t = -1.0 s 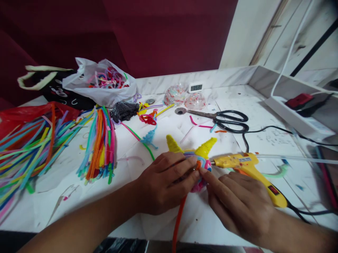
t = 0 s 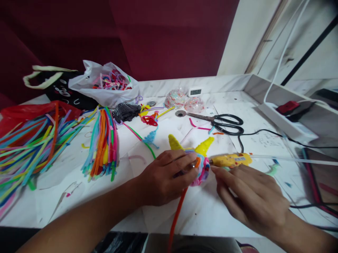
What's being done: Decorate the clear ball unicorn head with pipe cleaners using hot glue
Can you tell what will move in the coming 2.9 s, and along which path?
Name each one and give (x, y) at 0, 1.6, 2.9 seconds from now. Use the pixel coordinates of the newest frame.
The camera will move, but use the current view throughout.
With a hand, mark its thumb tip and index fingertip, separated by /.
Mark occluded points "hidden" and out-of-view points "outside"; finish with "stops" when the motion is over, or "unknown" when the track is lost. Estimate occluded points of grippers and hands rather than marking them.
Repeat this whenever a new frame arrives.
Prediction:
yellow hot glue gun: (238, 160) hidden outside
long orange pipe cleaner: (180, 204) (188, 206) (183, 203)
left hand: (186, 186)/(197, 173) (181, 178)/(194, 161) (189, 189)/(197, 175)

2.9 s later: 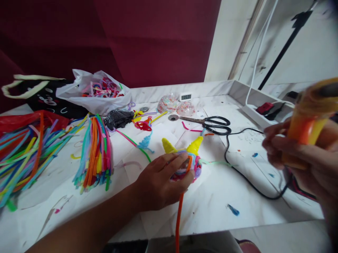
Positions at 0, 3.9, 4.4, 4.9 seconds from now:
yellow hot glue gun: (312, 116) hidden hidden (239, 169)
long orange pipe cleaner: (181, 202) (171, 205) (174, 205) (169, 204)
left hand: (185, 189)/(192, 174) (181, 176)/(189, 162) (183, 184)/(189, 170) (178, 180)/(186, 170)

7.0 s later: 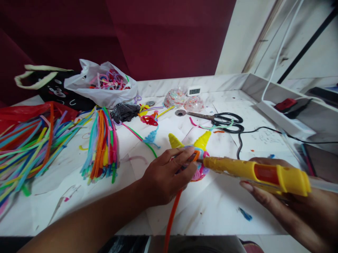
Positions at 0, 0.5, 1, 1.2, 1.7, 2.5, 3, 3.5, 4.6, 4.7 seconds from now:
yellow hot glue gun: hidden hidden (256, 165) (255, 162) (261, 154) (241, 155) (249, 157) stops
long orange pipe cleaner: (176, 201) (176, 201) (175, 200) (176, 200) (176, 200) (180, 206) (190, 204) (197, 203) (211, 210) (213, 214)
left hand: (187, 176)/(196, 167) (186, 176)/(196, 168) (187, 176)/(196, 167) (187, 177)/(196, 168) (187, 177)/(196, 168) (189, 179)/(197, 169) (197, 185)/(200, 167) (192, 180)/(202, 164) (192, 177)/(201, 156) (192, 177)/(201, 157)

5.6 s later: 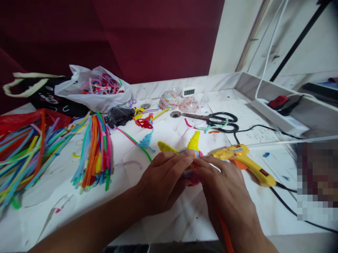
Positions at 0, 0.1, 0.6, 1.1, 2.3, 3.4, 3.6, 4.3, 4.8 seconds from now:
long orange pipe cleaner: (222, 221) (222, 221) (215, 225) (211, 229) (217, 228) (214, 207) (214, 211) (213, 210) (215, 207)
left hand: (186, 181)/(194, 160) (186, 180)/(194, 159) (185, 179)/(194, 155) (188, 179)/(194, 156) (189, 179)/(198, 166) (192, 188)/(202, 173) (191, 188)/(201, 174) (190, 186)/(199, 172) (190, 184)/(199, 171)
right hand: (204, 177)/(191, 167) (204, 176)/(191, 168) (203, 187)/(192, 172) (200, 195)/(192, 177) (204, 196)/(197, 179) (218, 183)/(206, 167) (213, 176)/(200, 163) (205, 170)/(194, 163) (204, 169)/(199, 166)

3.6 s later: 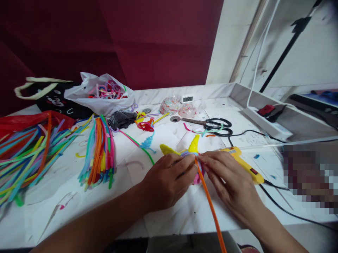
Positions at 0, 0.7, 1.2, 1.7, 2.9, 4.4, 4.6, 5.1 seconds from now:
long orange pipe cleaner: (210, 200) (208, 200) (211, 197) (210, 193) (211, 204) (211, 209) stops
right hand: (209, 171)/(198, 159) (202, 167)/(192, 161) (201, 165)/(196, 163) (202, 164)/(201, 166) (204, 171)/(192, 169) (201, 161)/(197, 168) (199, 160)/(196, 166) (195, 159)/(195, 165)

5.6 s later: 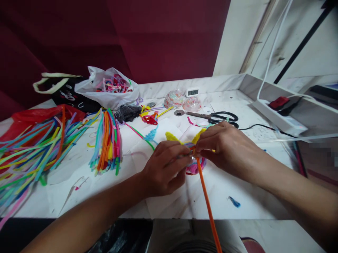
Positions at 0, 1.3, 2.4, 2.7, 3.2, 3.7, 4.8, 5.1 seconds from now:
long orange pipe cleaner: (206, 198) (168, 191) (158, 190) (157, 189) (156, 189) (161, 184) (149, 189) (142, 180)
left hand: (184, 168)/(194, 162) (195, 164)/(197, 159) (186, 162)/(190, 157) (184, 162)/(189, 156) (185, 161)/(191, 155) (185, 162)/(192, 155) (186, 167)/(190, 159) (181, 160)/(183, 156)
right hand: (198, 150)/(199, 158) (198, 149)/(200, 157) (199, 149)/(200, 157) (201, 151)/(201, 157) (203, 152)/(197, 154) (207, 150)/(196, 149) (202, 155)/(194, 153) (203, 155)/(195, 152)

